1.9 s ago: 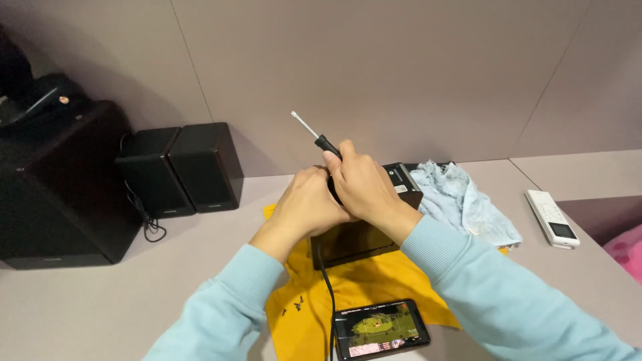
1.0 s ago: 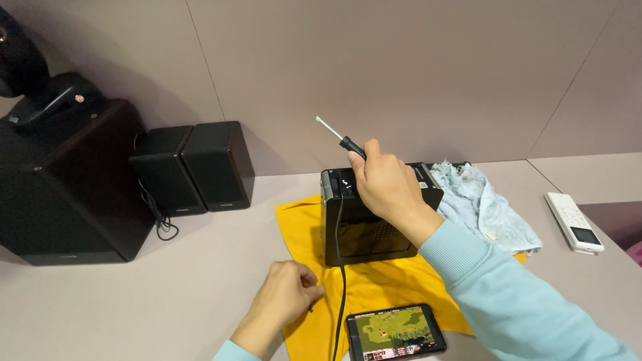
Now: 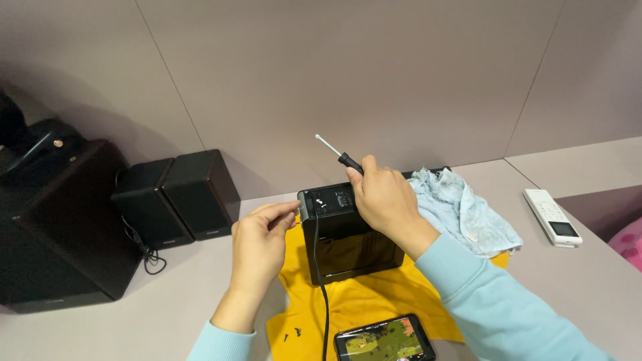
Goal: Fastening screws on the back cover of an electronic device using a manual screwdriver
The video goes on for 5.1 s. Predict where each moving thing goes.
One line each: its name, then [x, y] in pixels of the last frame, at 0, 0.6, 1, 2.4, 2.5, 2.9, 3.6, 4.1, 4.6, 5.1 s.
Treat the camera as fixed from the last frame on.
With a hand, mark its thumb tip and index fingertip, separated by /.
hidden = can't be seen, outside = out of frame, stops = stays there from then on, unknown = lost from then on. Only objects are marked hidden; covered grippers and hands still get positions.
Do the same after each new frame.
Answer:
black-handled screwdriver: [344, 158] [342, 160] [341, 160] [340, 145] [335, 160] [322, 177] [317, 177] [311, 178] stops
left hand: [290, 215]/[297, 201] [293, 216]/[313, 195] [287, 220]/[314, 205] [320, 224]/[314, 207] [322, 225]/[316, 208] [322, 226]/[316, 209] [322, 225]/[316, 210] [323, 223]/[316, 208] [317, 212]/[315, 206] [316, 210]/[312, 205]
right hand: [349, 170]/[366, 177] [348, 172]/[366, 178] [349, 172]/[366, 180] [351, 147]/[351, 134] [344, 154]/[342, 144] [329, 172]/[323, 169] [322, 171]/[321, 172] [311, 175]/[310, 174] [302, 176]/[309, 169] [304, 169]/[294, 156]

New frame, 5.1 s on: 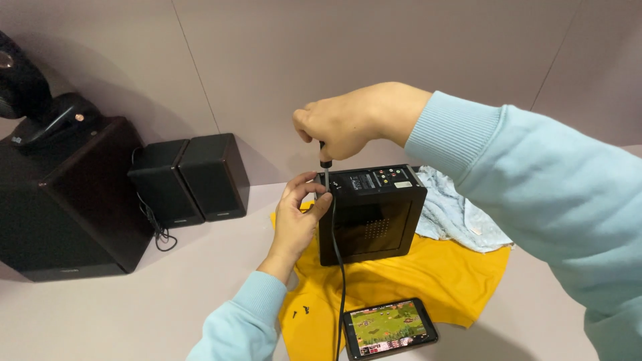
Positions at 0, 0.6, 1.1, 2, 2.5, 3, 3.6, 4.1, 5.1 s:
right hand: [322, 153]/[313, 140] [316, 150]/[310, 144] [298, 148]/[313, 144] [318, 151]/[327, 149] [316, 152]/[334, 148] [326, 161]/[323, 162] [320, 161]/[319, 165] [321, 142]/[333, 140] [326, 139]/[351, 145]

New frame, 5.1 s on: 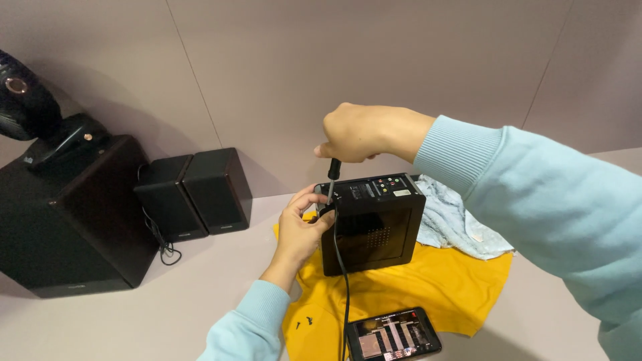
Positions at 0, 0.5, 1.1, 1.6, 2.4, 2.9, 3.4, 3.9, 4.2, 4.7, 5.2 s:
black-handled screwdriver: [334, 170] [331, 171] [329, 169] [358, 147] [406, 146] [439, 191] [439, 190] [436, 181] [438, 186] [439, 186] [443, 164]
left hand: [334, 216]/[328, 202] [333, 215]/[327, 201] [335, 213]/[327, 199] [335, 214]/[329, 200] [334, 222]/[335, 181] [381, 211]/[355, 179] [378, 211]/[354, 181] [382, 214]/[362, 182] [404, 217]/[391, 180] [405, 216]/[396, 175] [404, 213]/[397, 173]
right hand: [325, 151]/[349, 156] [327, 164]/[322, 162] [314, 157]/[322, 155] [341, 137]/[327, 125] [379, 162]/[387, 158] [401, 171]/[406, 172] [401, 171]/[406, 173] [396, 179]/[401, 175] [399, 180]/[403, 176] [397, 177]/[403, 173] [424, 149]/[422, 138]

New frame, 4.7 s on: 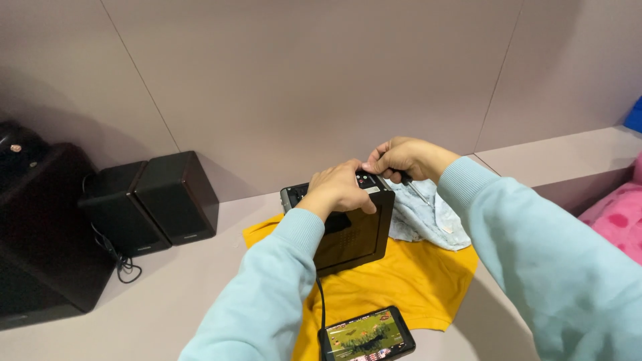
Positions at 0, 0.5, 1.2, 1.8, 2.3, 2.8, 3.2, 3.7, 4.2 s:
black-handled screwdriver: [405, 178] [408, 155] [373, 132] [370, 134] stops
right hand: [364, 171]/[370, 166] [388, 141]/[386, 130] [366, 118]/[369, 105] [361, 121]/[364, 107] [358, 121]/[366, 105] [371, 129]/[366, 123] [371, 126]/[363, 123] [353, 120]/[363, 116] [362, 124]/[363, 116]

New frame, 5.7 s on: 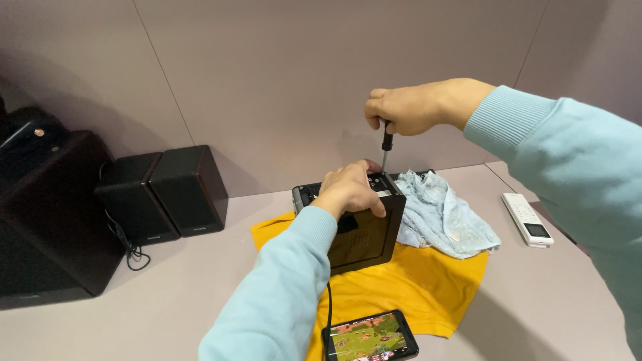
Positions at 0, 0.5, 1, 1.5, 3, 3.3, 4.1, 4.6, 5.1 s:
black-handled screwdriver: [387, 141] [389, 143] [389, 142] [390, 143] [309, 158] [309, 158] [310, 157] [318, 152] [318, 151]
left hand: [380, 214]/[375, 170] [381, 215]/[377, 170] [382, 215]/[376, 171] [383, 215]/[375, 171] [275, 328]/[282, 321] [277, 335]/[282, 322] [288, 317]/[284, 325] [307, 203]/[307, 201] [303, 209]/[304, 206]
right hand: [389, 129]/[382, 127] [381, 130]/[390, 131] [378, 123]/[398, 129] [388, 118]/[400, 128] [316, 165]/[334, 179] [317, 165]/[333, 179] [317, 165]/[333, 178] [322, 158]/[328, 173] [323, 157]/[329, 173]

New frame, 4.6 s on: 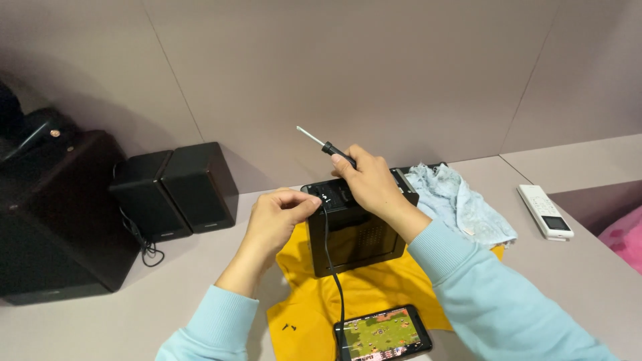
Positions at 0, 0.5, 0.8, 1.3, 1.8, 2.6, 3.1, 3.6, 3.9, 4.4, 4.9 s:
black-handled screwdriver: [329, 148] [328, 147] [329, 146] [328, 148] [342, 143] [328, 170] stops
left hand: [318, 201]/[318, 199] [314, 207]/[315, 203] [314, 208]/[315, 204] [317, 207]/[313, 198] [323, 218]/[309, 189] [324, 218]/[318, 195] [325, 218]/[317, 197] [324, 218]/[316, 199] stops
right hand: [332, 155]/[339, 170] [334, 153]/[341, 170] [335, 153]/[341, 170] [333, 153]/[339, 168] [353, 139]/[354, 132] [326, 157]/[331, 157] [326, 161]/[330, 160] [326, 161]/[331, 160] [325, 159]/[330, 157] [325, 160]/[330, 160] [323, 162]/[324, 161]

